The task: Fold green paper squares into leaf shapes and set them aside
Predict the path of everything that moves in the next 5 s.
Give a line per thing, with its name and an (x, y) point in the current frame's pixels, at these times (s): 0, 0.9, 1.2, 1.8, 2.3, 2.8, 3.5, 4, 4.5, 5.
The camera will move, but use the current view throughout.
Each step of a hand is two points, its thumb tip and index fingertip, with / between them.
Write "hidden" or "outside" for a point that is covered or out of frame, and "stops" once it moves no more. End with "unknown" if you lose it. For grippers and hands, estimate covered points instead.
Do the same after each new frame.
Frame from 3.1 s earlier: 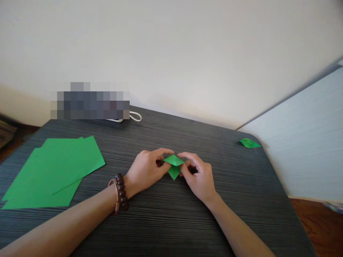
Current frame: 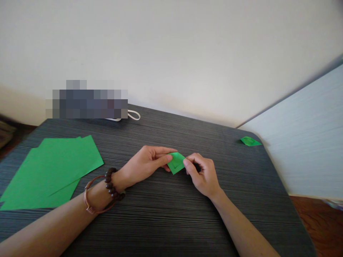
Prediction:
left hand: (175, 158)/(180, 153) (179, 173)/(180, 168) (179, 173)/(179, 172) (175, 160)/(178, 167) (174, 160)/(180, 158) (177, 173)/(181, 164) (176, 170)/(176, 176) (173, 169)/(175, 175) (176, 170)/(179, 167) (176, 170)/(176, 171)
right hand: (185, 161)/(186, 170) (186, 163)/(185, 168) (184, 165)/(185, 169) (188, 164)/(187, 170) (187, 165)/(188, 170) (185, 166)/(184, 170) (179, 172)/(176, 166) (179, 169)/(178, 165) (180, 167)/(179, 165) (180, 168)/(181, 166)

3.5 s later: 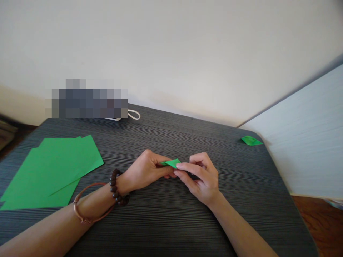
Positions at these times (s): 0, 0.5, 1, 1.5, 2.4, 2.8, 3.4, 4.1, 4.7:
folded green origami paper: (173, 163) (174, 163) (174, 164) (174, 165) (176, 164) (179, 163) stops
left hand: (177, 170)/(177, 176) (173, 169)/(176, 174) (176, 170)/(180, 167) (176, 170)/(177, 171) (179, 172)/(182, 168) (177, 168)/(183, 162) (175, 165)/(179, 162) (176, 164)/(176, 163) (178, 166)/(181, 161)
right hand: (179, 172)/(177, 166) (180, 169)/(178, 165) (181, 167)/(179, 165) (180, 168)/(182, 166) (183, 166)/(184, 167) (184, 165)/(185, 166) (185, 165)/(184, 165) (185, 164)/(186, 164) (184, 164)/(189, 162)

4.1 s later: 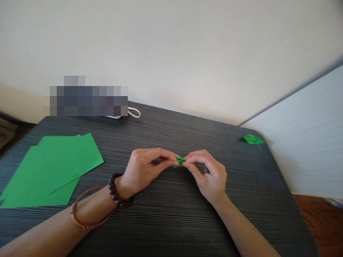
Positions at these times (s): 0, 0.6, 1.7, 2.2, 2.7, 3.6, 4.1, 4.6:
left hand: (176, 162)/(176, 162) (178, 164)/(182, 159) (180, 164)/(181, 163) (178, 162)/(179, 160) (178, 168)/(179, 158) (179, 159)/(180, 160) (177, 163)/(179, 152) (172, 169)/(178, 164)
right hand: (186, 163)/(187, 163) (185, 163)/(189, 161) (185, 164)/(188, 161) (183, 163)/(188, 154) (187, 157)/(192, 150) (182, 161)/(186, 155) (184, 157)/(185, 157) (180, 169)/(178, 158)

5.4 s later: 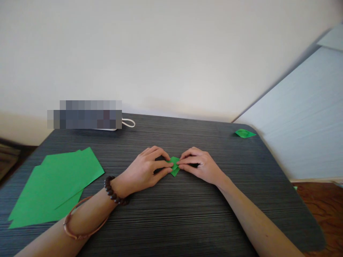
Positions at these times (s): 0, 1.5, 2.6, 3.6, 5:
left hand: (170, 170)/(174, 168) (168, 162)/(173, 159) (167, 162)/(175, 157) stops
right hand: (181, 167)/(177, 165) (180, 159)/(182, 164) (178, 162)/(182, 158) (182, 162)/(181, 159) (179, 168)/(174, 160)

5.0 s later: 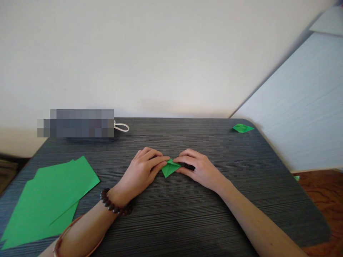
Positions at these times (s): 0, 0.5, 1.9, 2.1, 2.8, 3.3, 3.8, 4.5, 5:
folded green origami paper: (170, 168) (171, 166) (171, 169) (171, 169) (172, 172) (171, 172) (172, 170) (164, 163) (168, 164)
left hand: (165, 163)/(171, 158) (166, 167)/(174, 162) (167, 167)/(168, 164) (167, 167)/(169, 164) (163, 172)/(171, 170) (159, 176)/(167, 169) (171, 171)/(165, 170) (167, 166)/(168, 158) (166, 166)/(168, 163)
right hand: (177, 170)/(172, 163) (180, 166)/(173, 163) (176, 166)/(176, 164) (177, 166)/(176, 166) (180, 169)/(172, 168) (181, 174)/(173, 169) (185, 174)/(176, 169) (173, 168)/(169, 168) (170, 165)/(169, 166)

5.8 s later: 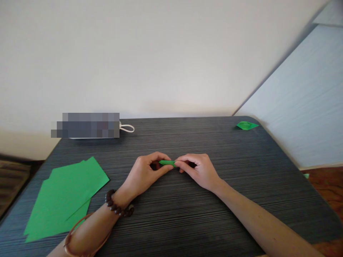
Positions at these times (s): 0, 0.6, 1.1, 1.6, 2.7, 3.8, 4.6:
left hand: (172, 166)/(170, 162) (170, 162)/(173, 163) (174, 168)/(173, 163) (170, 164)/(173, 163) (171, 160)/(173, 153) (170, 162)/(172, 151) (167, 160)/(169, 150)
right hand: (177, 163)/(174, 165) (177, 163)/(174, 165) (176, 166)/(174, 168) (176, 164)/(173, 166) (173, 171)/(172, 168) (177, 168)/(175, 161) (176, 164)/(177, 164)

